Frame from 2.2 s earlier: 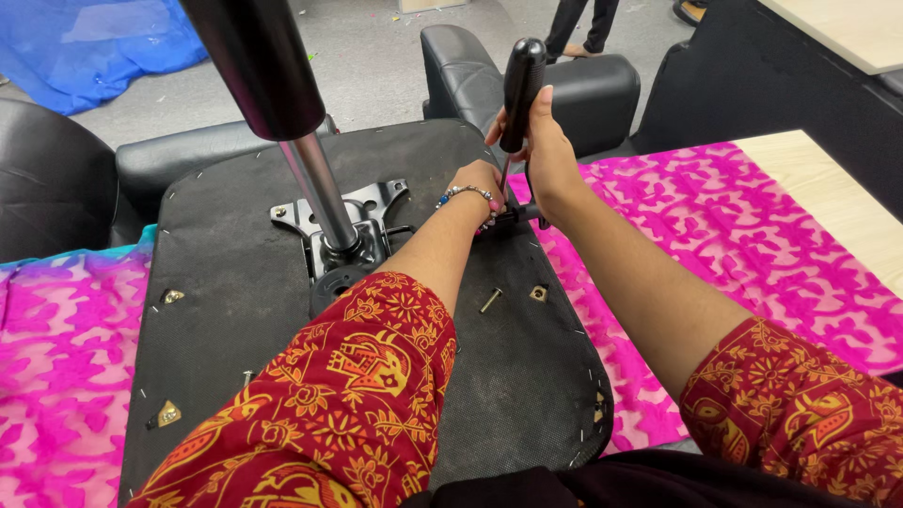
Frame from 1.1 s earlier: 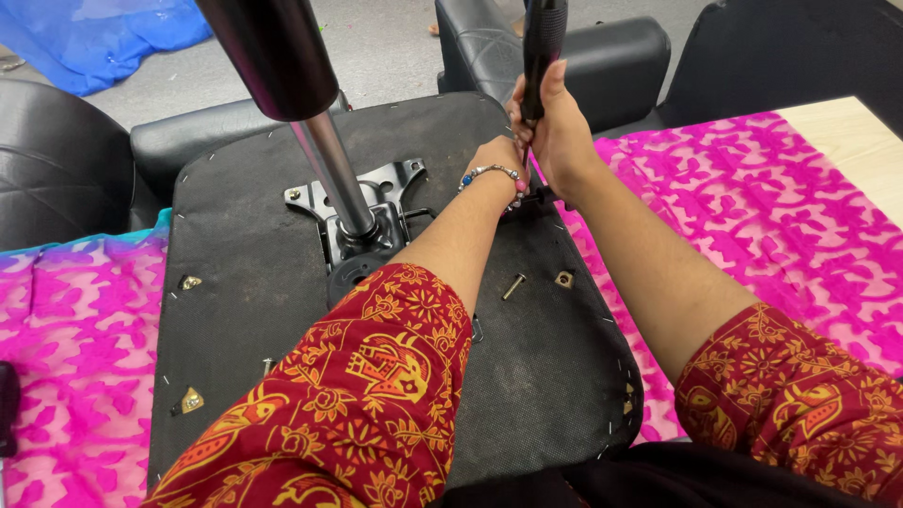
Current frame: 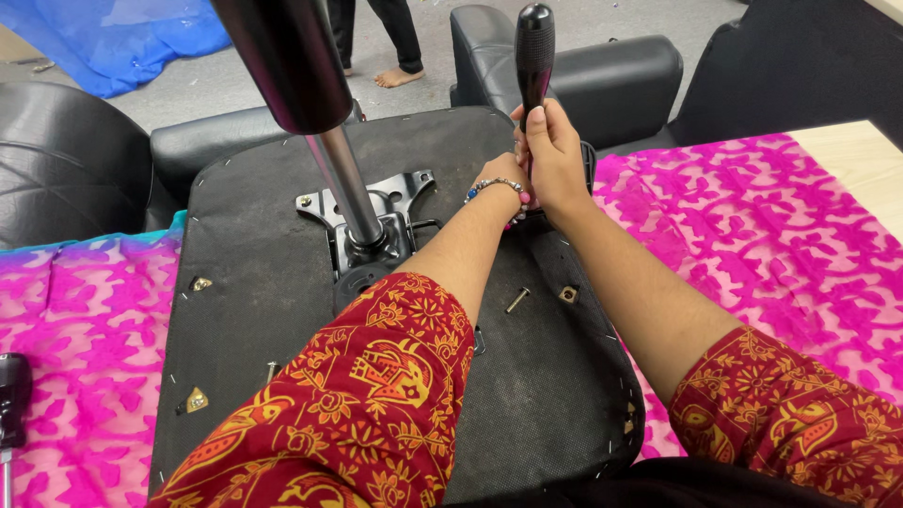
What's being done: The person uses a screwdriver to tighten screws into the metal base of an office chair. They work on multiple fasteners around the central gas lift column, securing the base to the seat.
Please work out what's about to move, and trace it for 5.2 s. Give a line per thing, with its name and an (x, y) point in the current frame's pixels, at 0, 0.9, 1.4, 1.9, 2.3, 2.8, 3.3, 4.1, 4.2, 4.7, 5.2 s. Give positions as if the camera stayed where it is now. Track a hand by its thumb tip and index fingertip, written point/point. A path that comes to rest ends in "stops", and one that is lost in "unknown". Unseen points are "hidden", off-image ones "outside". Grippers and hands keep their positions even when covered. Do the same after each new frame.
left hand: (536, 195)/(525, 184) (533, 173)/(532, 193) (535, 171)/(531, 190) (539, 167)/(535, 188) (532, 156)/(539, 173) (535, 201)/(527, 174) (535, 150)/(528, 176) (537, 176)/(534, 178) (534, 181)/(530, 180) (535, 195)/(525, 185) (535, 202)/(521, 178)
right hand: (534, 107)/(515, 119) (518, 117)/(534, 110) (521, 122)/(523, 116) (529, 117)/(523, 110) (547, 113)/(525, 120) (548, 112)/(529, 122) (535, 114)/(539, 116) (547, 106)/(515, 120) (546, 104)/(515, 111) (538, 110)/(510, 124) (550, 108)/(517, 124)

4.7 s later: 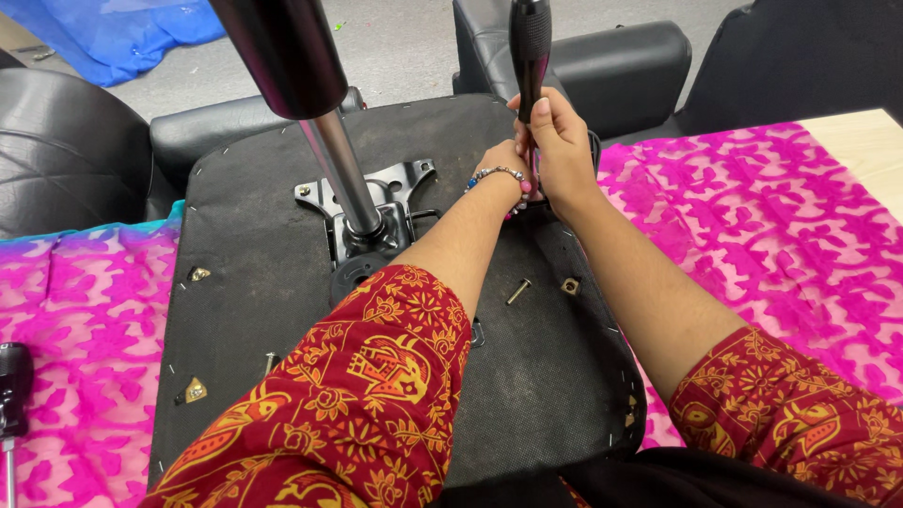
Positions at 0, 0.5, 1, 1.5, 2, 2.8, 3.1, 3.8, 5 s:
black-handled screwdriver: (531, 82) (536, 82) (535, 79) (545, 78) (544, 75) (537, 77) (547, 76) (549, 76) (541, 75)
left hand: (538, 185)/(528, 175) (538, 192)/(524, 167) (536, 194)/(520, 166) (530, 177)/(524, 167) (532, 184)/(526, 170) (530, 153)/(526, 165) (534, 169)/(527, 167) (533, 151)/(527, 159) (526, 160)/(523, 170)
right hand: (540, 96)/(512, 111) (553, 94)/(519, 111) (543, 93)/(518, 107) (544, 91)/(533, 102) (535, 96)/(533, 98) (544, 96)/(518, 108) (534, 101)/(522, 93) (532, 105)/(534, 82) (540, 101)/(525, 104)

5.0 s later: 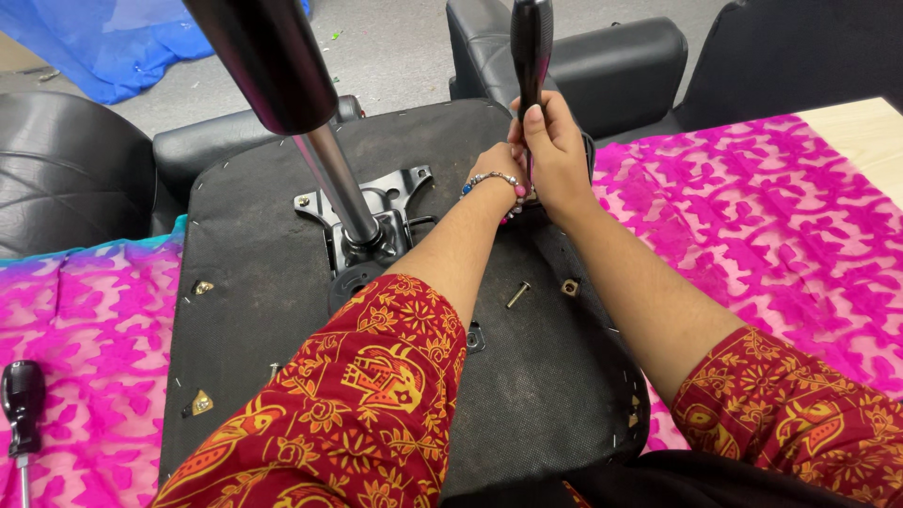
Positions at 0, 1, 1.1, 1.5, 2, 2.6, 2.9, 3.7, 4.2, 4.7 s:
left hand: (522, 164)/(520, 174) (532, 199)/(520, 173) (532, 197)/(524, 177) (529, 185)/(524, 175) (529, 180)/(528, 176) (530, 196)/(525, 178) (531, 192)/(528, 178) (529, 199)/(519, 175) stops
right hand: (531, 106)/(517, 110) (532, 98)/(512, 113) (533, 94)/(510, 107) (528, 93)/(526, 107) (522, 100)/(522, 107) (542, 97)/(523, 114) (556, 94)/(515, 102) (523, 102)/(526, 103) (531, 96)/(529, 96) (542, 94)/(507, 104)

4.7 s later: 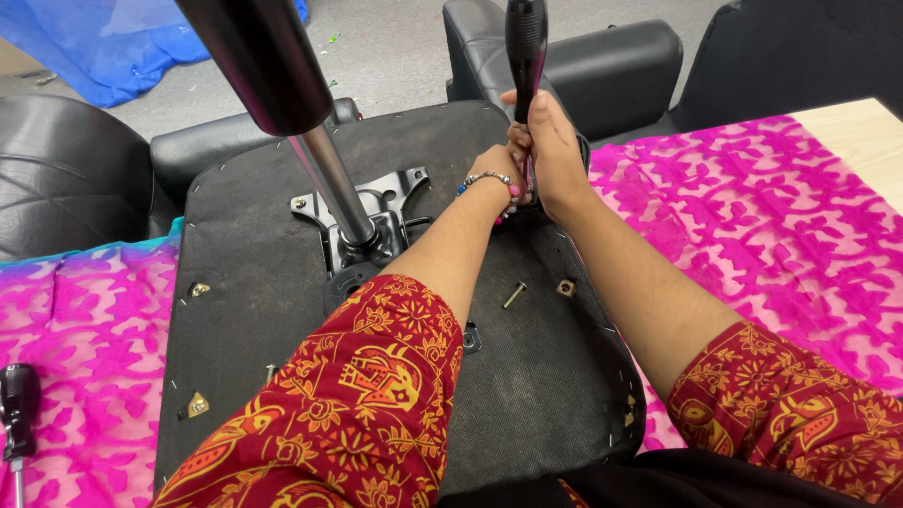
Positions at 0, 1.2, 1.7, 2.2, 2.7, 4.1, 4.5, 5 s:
left hand: (526, 198)/(517, 171) (527, 190)/(518, 178) (526, 196)/(515, 171) (527, 163)/(524, 159) (531, 159)/(530, 155) (528, 156)/(528, 158) (529, 157)/(529, 161) (527, 147)/(533, 164)
right hand: (542, 95)/(508, 105) (523, 103)/(526, 101) (535, 94)/(521, 98) (541, 88)/(515, 105) (545, 82)/(527, 90) (534, 85)/(519, 99) (546, 87)/(518, 98) (549, 77)/(518, 113)

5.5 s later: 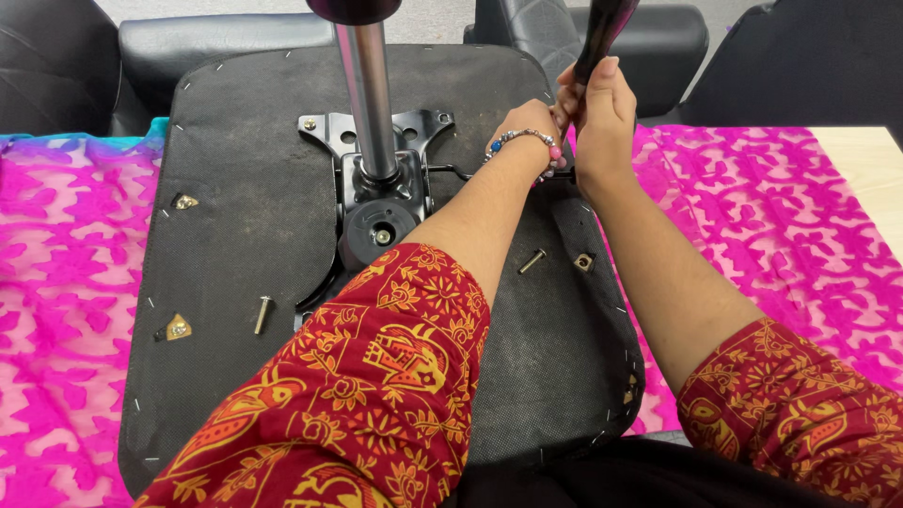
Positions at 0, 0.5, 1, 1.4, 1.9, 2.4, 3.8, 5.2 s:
left hand: (557, 126)/(556, 139) (556, 143)/(550, 139) (558, 154)/(549, 141) (555, 143)/(548, 139) (550, 134)/(554, 150) (559, 142)/(553, 136) (557, 152)/(548, 145) (559, 150)/(552, 140)
right hand: (615, 58)/(570, 81) (608, 61)/(575, 70) (609, 56)/(576, 65) (597, 56)/(589, 55) (613, 54)/(587, 58) (598, 64)/(578, 57) (604, 61)/(560, 81) (595, 60)/(572, 69)

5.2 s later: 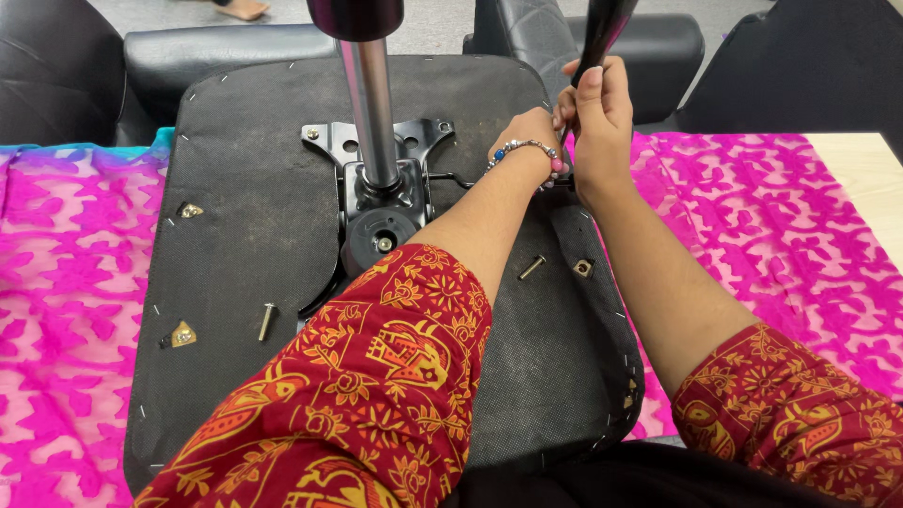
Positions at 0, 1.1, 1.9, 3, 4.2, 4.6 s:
black-handled screwdriver: (594, 51) (592, 50) (580, 57) (599, 69) (553, 253) (526, 251)
left hand: (560, 155)/(553, 146) (559, 150)/(556, 148) (555, 146)/(551, 145) (554, 151)/(551, 160) (557, 172)/(534, 159) (553, 173)/(533, 157)
right hand: (595, 67)/(572, 76) (601, 66)/(575, 75) (604, 65)/(557, 86) (653, 49)/(582, 94) (528, 253)/(550, 244) (526, 222)/(544, 223)

